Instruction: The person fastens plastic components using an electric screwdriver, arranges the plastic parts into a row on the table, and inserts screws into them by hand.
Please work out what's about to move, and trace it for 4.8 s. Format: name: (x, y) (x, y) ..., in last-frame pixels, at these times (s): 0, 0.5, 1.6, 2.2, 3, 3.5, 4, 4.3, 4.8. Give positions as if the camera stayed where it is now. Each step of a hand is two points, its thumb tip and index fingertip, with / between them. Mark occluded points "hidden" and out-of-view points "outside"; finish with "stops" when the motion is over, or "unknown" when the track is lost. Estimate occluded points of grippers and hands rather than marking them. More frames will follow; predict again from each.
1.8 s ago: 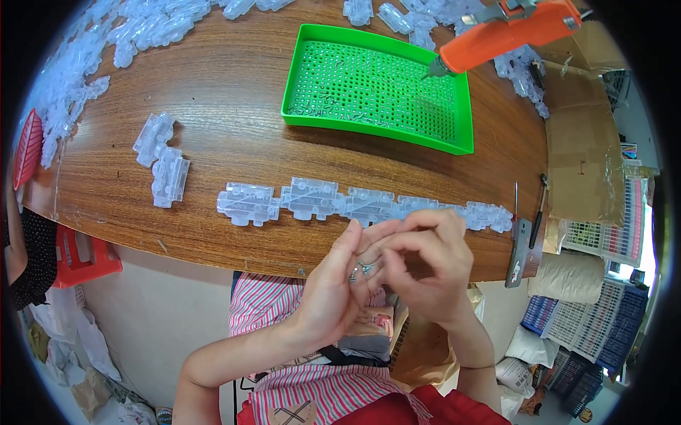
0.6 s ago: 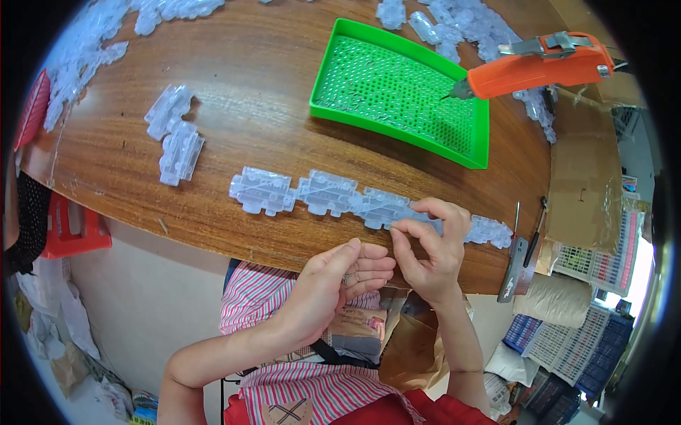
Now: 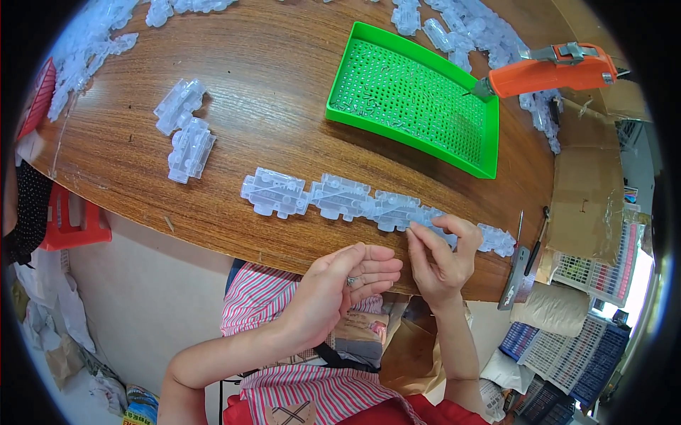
handful of small metal screws: (353, 280) (357, 275) (333, 268) (342, 267) (316, 266) (332, 266) hidden hidden hidden
left hand: (355, 241)/(384, 253) (344, 219)/(399, 235) (321, 219)/(370, 218) (316, 211)/(383, 211) (311, 227)/(348, 219) (296, 205)/(371, 208) (346, 237)/(366, 237) (346, 236)/(362, 248) (307, 221)/(346, 234)
right hand: (409, 235)/(414, 227) (382, 284)/(383, 271) (401, 223)/(405, 215) (363, 268)/(368, 259) (384, 213)/(382, 206) (354, 273)/(357, 261) (369, 254)/(370, 246) (365, 260)/(366, 247) (363, 219)/(365, 211)

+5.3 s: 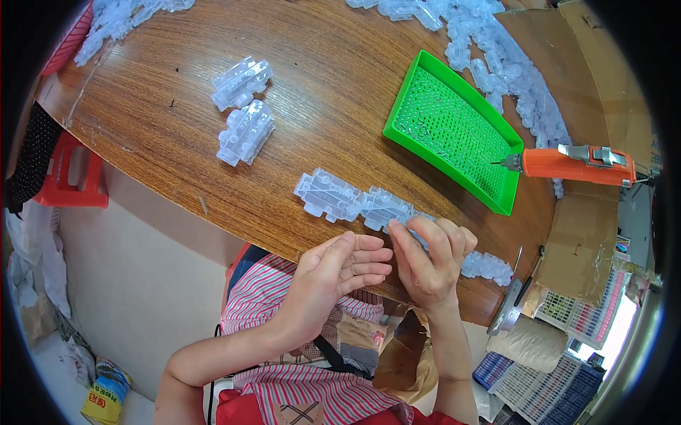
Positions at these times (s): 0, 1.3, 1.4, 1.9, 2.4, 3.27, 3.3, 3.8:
handful of small metal screws: hidden (339, 271) (337, 272) (340, 272) (343, 272) (325, 273) (324, 272) (330, 276)
right hand: (395, 237)/(394, 230) (400, 237)/(407, 227) (394, 223)/(397, 214) (382, 215)/(385, 206) (359, 273)/(361, 261) (371, 220)/(369, 209) (370, 220)/(368, 209) (366, 267)/(363, 256)

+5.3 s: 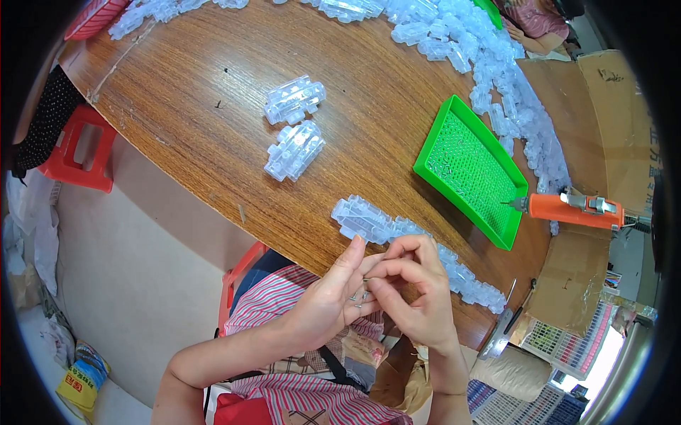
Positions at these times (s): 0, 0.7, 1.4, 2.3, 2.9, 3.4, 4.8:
handful of small metal screws: (359, 295) (350, 286) (351, 283) (354, 287) hidden hidden (358, 294)
left hand: (352, 233)/(395, 254) (343, 226)/(382, 253) (344, 225)/(383, 246) (341, 217)/(400, 252) (361, 255)/(373, 266) (335, 222)/(363, 258) (344, 211)/(410, 258)
right hand: (373, 286)/(375, 273) (374, 249)/(375, 238) (378, 245)/(382, 238) (372, 295)/(370, 282) (380, 276)/(390, 271) (368, 233)/(379, 224) (386, 301)/(391, 290)

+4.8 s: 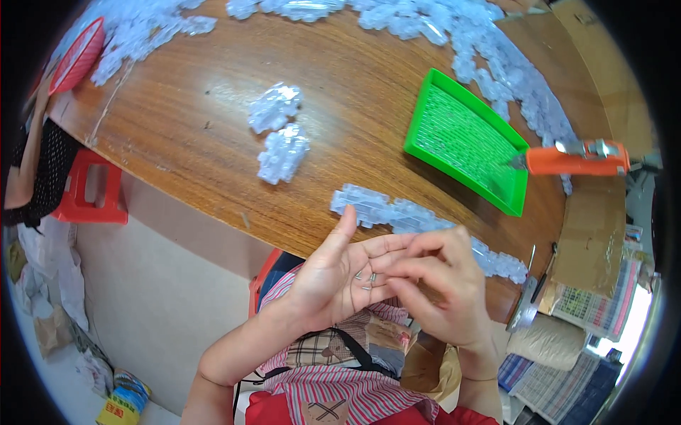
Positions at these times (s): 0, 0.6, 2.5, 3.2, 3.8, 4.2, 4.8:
handful of small metal screws: (366, 280) (409, 278) hidden (460, 292) hidden hidden hidden
left hand: (339, 201)/(414, 238) (408, 213)/(448, 226) (457, 248)/(464, 290) (458, 231)/(491, 272) (468, 238)/(494, 257) (477, 237)/(502, 252) (473, 273)/(474, 280)
right hand: (394, 283)/(396, 272) (425, 282)/(435, 274) (473, 267)/(482, 262) (462, 301)/(469, 291) (463, 293)/(469, 282) (471, 284)/(478, 278) (477, 286)/(487, 280)

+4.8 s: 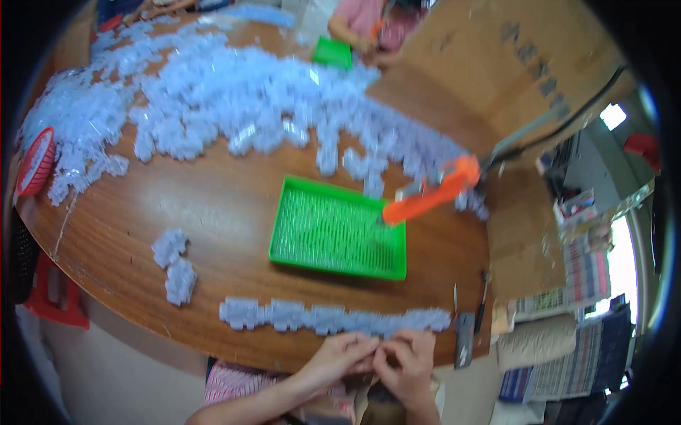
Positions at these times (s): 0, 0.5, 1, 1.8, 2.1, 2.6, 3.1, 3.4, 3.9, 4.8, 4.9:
left hand: (370, 341)/(377, 345) (367, 342)/(377, 348) (362, 344)/(369, 361) (350, 324)/(372, 359) (350, 324)/(371, 359) (344, 311)/(392, 343) (361, 347)/(370, 351) (361, 346)/(371, 351) (359, 341)/(369, 351) (343, 332)/(362, 353) (342, 333)/(361, 352)
right hand: (378, 351)/(382, 344) (376, 354)/(377, 341) (371, 360)/(375, 352) (372, 339)/(376, 334) (370, 338)/(373, 335) (367, 365)/(366, 357) (373, 362)/(375, 350) (371, 361)/(371, 344) (371, 357)/(373, 344) (360, 328)/(364, 325) (360, 329)/(363, 326)

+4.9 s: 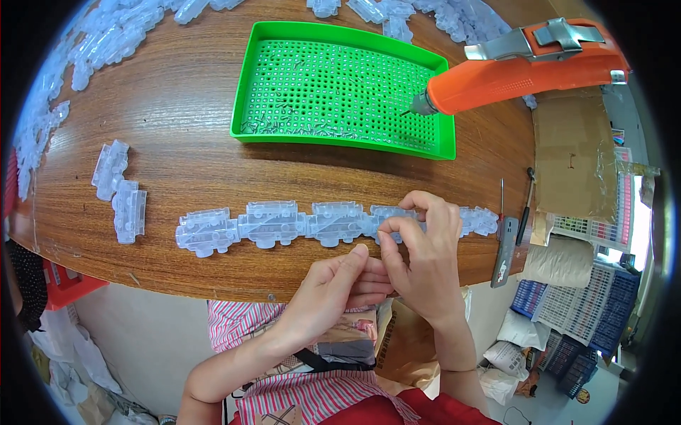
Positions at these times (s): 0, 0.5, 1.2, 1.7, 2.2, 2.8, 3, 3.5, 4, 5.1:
handful of small metal screws: hidden (366, 295) (380, 292) (403, 281) (404, 280) (415, 289) (405, 290) hidden hidden hidden
left hand: (360, 243)/(388, 268) (348, 218)/(415, 242) (366, 220)/(421, 232) (418, 242)/(429, 236) (414, 237)/(426, 231) (410, 219)/(444, 226) (409, 225)/(437, 232) (418, 258)/(422, 278) (425, 260)/(422, 285) (408, 209)/(456, 255)
right hand: (386, 236)/(390, 232) (391, 305)/(390, 296) (383, 300)/(394, 292) (442, 238)/(452, 232) (451, 244)/(456, 234) (414, 292)/(421, 280) (424, 291)/(434, 282) (422, 291)/(433, 276) (430, 279)/(434, 270) (414, 301)/(419, 291)

